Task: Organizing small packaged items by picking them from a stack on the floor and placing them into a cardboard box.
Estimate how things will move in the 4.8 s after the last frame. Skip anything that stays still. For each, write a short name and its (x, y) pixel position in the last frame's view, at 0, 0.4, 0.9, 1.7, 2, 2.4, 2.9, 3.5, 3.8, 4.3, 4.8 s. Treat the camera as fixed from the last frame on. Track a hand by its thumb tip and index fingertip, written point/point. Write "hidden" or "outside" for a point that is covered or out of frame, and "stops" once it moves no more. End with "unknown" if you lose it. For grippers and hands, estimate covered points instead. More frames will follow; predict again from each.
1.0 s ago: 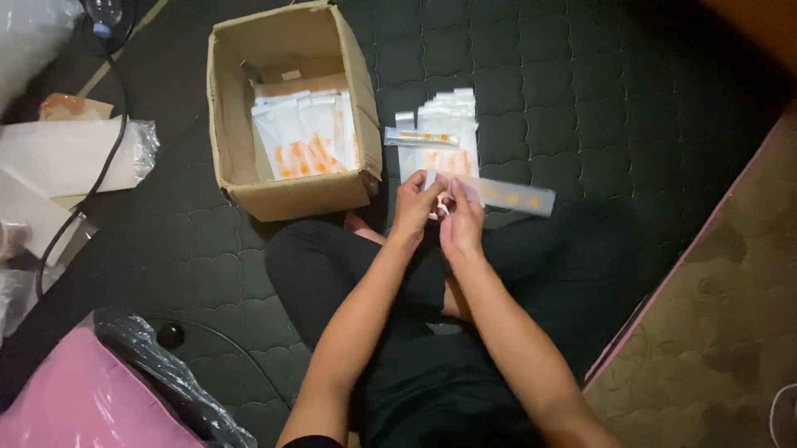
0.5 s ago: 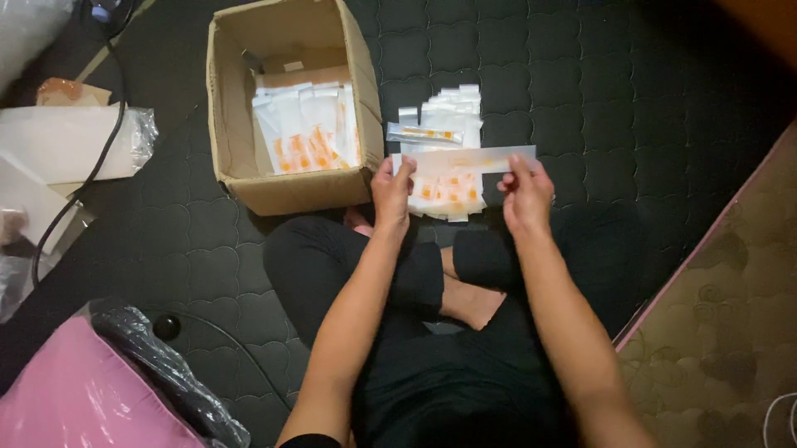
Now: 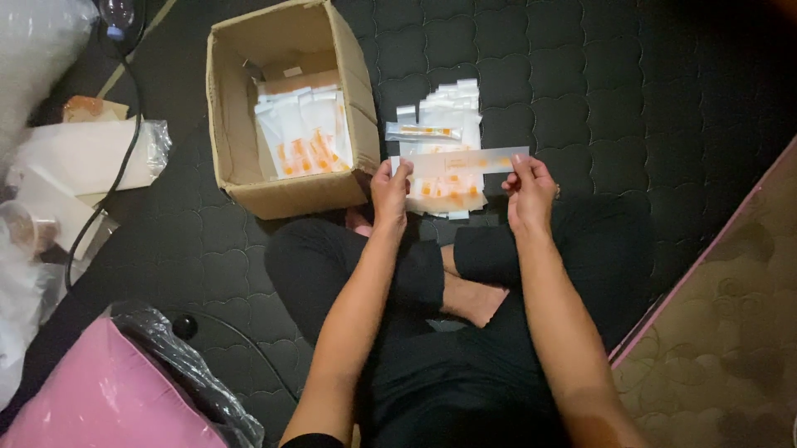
long translucent plastic sleeve with orange print: (460, 162) (460, 161) (464, 162) (454, 193) (458, 190) (450, 190) (450, 191) (448, 193) (451, 198) (470, 183) (457, 177)
left hand: (410, 163)/(408, 168) (411, 164)/(408, 167) (415, 168)/(412, 169) (457, 183)/(453, 180) (450, 154)/(446, 154) (438, 126)/(432, 128) (434, 127)/(430, 131) (433, 132)/(429, 133) (437, 142)/(432, 144) (457, 210)/(456, 213) (453, 147)/(460, 155)
right hand: (517, 157)/(521, 161) (516, 155)/(521, 160) (522, 155)/(525, 158) (455, 190)/(460, 182) (449, 202)/(453, 201) (451, 236)/(453, 233) (456, 231)/(456, 230) (458, 233)/(457, 237) (452, 237)/(458, 246) (489, 162)/(466, 159) (456, 162)/(448, 159)

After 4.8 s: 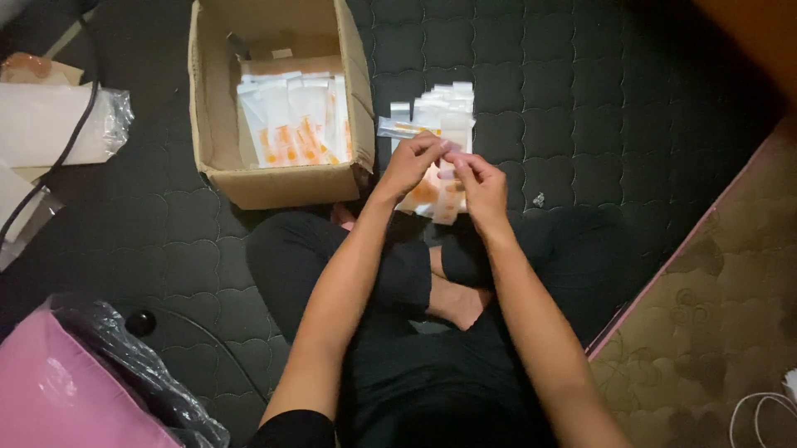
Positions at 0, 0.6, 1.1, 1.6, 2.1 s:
long translucent plastic sleeve with orange print: (450, 177) (428, 172) (429, 173) (430, 166) (440, 174)
left hand: (447, 146)/(453, 154) (425, 126)/(432, 132) (422, 126)/(427, 126) (426, 130)/(432, 131) (435, 128)/(436, 137)
right hand: (451, 161)/(442, 158) (433, 207)/(424, 205) (437, 243)/(427, 241) (445, 203)/(459, 184) (445, 170)/(443, 159)

